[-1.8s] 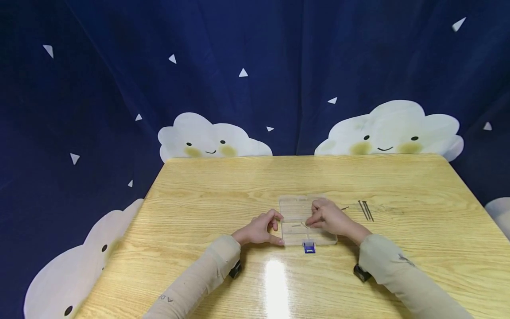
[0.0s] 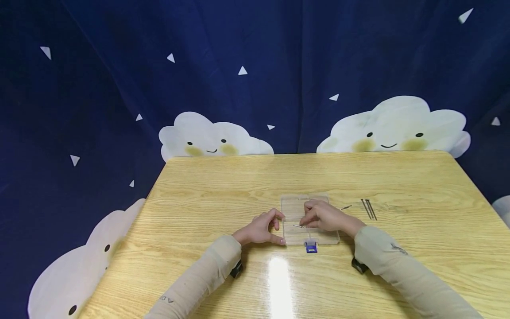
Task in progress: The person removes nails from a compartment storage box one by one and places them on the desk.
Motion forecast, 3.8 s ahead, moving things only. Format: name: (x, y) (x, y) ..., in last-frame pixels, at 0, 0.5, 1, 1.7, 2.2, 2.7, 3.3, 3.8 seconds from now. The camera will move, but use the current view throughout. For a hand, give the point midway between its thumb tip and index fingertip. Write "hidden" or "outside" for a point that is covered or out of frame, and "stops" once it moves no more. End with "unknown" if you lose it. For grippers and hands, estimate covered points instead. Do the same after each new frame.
small metal nail: (303, 226) (304, 226) (305, 226) (313, 219) (325, 216) (340, 211) (347, 206) (346, 205)
right hand: (304, 226) (306, 226) (306, 225) (317, 215) (331, 212) (346, 208) (352, 201) (352, 203)

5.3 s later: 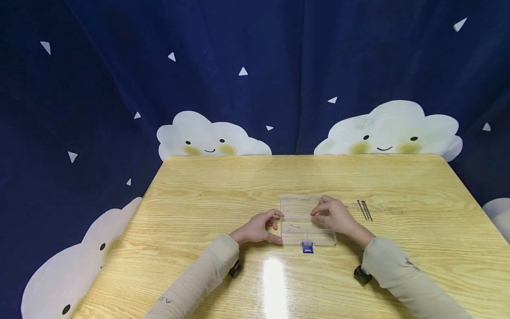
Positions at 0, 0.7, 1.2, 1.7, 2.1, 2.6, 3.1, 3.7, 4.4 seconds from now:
small metal nail: (295, 226) (295, 226) (295, 226) (295, 226) (297, 226) (300, 226) (303, 223) (315, 215) (335, 206)
right hand: (314, 217) (303, 226) (301, 227) (300, 226) (301, 227) (302, 226) (306, 219) (322, 213) (342, 203)

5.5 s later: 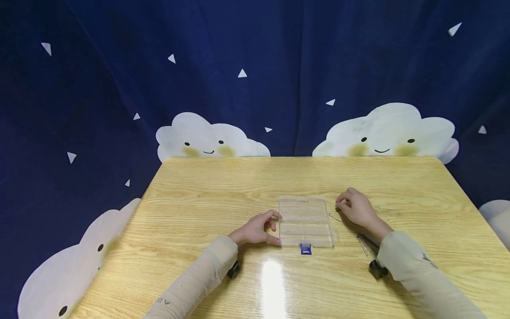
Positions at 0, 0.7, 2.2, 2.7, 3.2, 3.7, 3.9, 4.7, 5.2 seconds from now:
right hand: (338, 203) (305, 221) (291, 229) stops

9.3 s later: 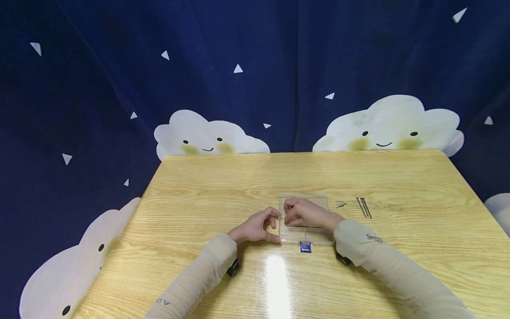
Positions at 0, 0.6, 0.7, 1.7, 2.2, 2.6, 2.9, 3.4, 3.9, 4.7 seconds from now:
small metal nail: (286, 223) (286, 223) (286, 223) (291, 221) (290, 222) (290, 223) (289, 224) (293, 220) (320, 204) (341, 204)
right hand: (288, 226) (288, 224) (288, 224) (297, 221) (297, 225) (292, 225) (290, 226) (296, 219) (323, 204) (345, 200)

